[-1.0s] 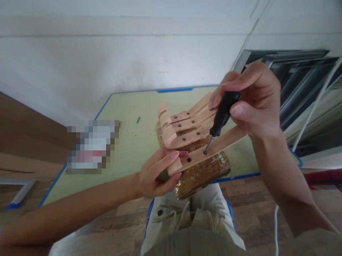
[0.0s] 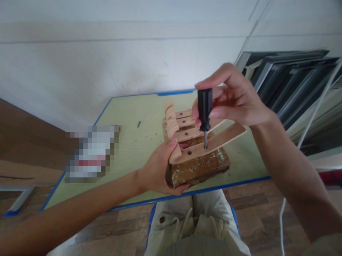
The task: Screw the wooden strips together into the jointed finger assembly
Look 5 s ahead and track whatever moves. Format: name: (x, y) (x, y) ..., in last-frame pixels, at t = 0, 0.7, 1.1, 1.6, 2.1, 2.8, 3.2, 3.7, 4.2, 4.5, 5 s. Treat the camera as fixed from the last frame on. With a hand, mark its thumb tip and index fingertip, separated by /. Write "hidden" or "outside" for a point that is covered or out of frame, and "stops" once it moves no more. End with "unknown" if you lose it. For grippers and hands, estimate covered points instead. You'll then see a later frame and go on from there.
black-handled screwdriver: (205, 114) (199, 93) (196, 89) (202, 90) (204, 90) (207, 88) (208, 92) (209, 91) (211, 89) stops
wooden strip assembly on brown taped block: (194, 144) (191, 124) (192, 123) stops
left hand: (186, 188)/(174, 143) (184, 160)/(173, 119) (177, 141)/(173, 116) (177, 139)/(173, 115) (177, 139)/(174, 116) (176, 140)/(171, 117) (177, 140)/(173, 118) (177, 140)/(173, 118) (177, 139)/(174, 117) stops
right hand: (211, 117)/(199, 91) (200, 104)/(199, 76) (192, 104)/(188, 80) (204, 83)/(185, 74) (206, 91)/(209, 82) (202, 95)/(209, 79) (214, 83)/(214, 83) (204, 92)/(215, 80) (211, 91)/(216, 79) (216, 86)/(212, 81) (210, 92)/(213, 85)

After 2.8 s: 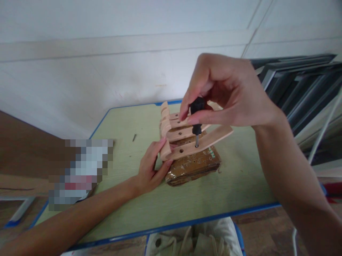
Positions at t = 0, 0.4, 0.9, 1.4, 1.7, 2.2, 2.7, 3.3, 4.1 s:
black-handled screwdriver: (197, 119) (199, 123) (199, 121) (202, 119) (203, 121) (202, 120) (206, 120) (204, 120) (204, 119)
right hand: (191, 127)/(199, 109) (205, 114)/(206, 112) (193, 125)/(207, 108) (202, 122)/(207, 108) (209, 115)/(203, 110) (200, 125)/(205, 113) (199, 132)/(218, 113) (202, 123)/(196, 116) (199, 117)/(204, 111)

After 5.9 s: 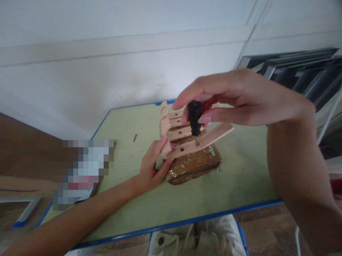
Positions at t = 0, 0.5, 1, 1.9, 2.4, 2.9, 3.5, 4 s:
black-handled screwdriver: (195, 121) (200, 117) (203, 121) (206, 116) (202, 116) (196, 124) (202, 120) (200, 115)
right hand: (199, 121)/(177, 112) (193, 114)/(206, 107) (212, 116)/(192, 119) (192, 108)/(224, 105) (198, 117)/(192, 113) (197, 123)/(188, 121) (186, 121)/(218, 108) (190, 120)/(191, 113)

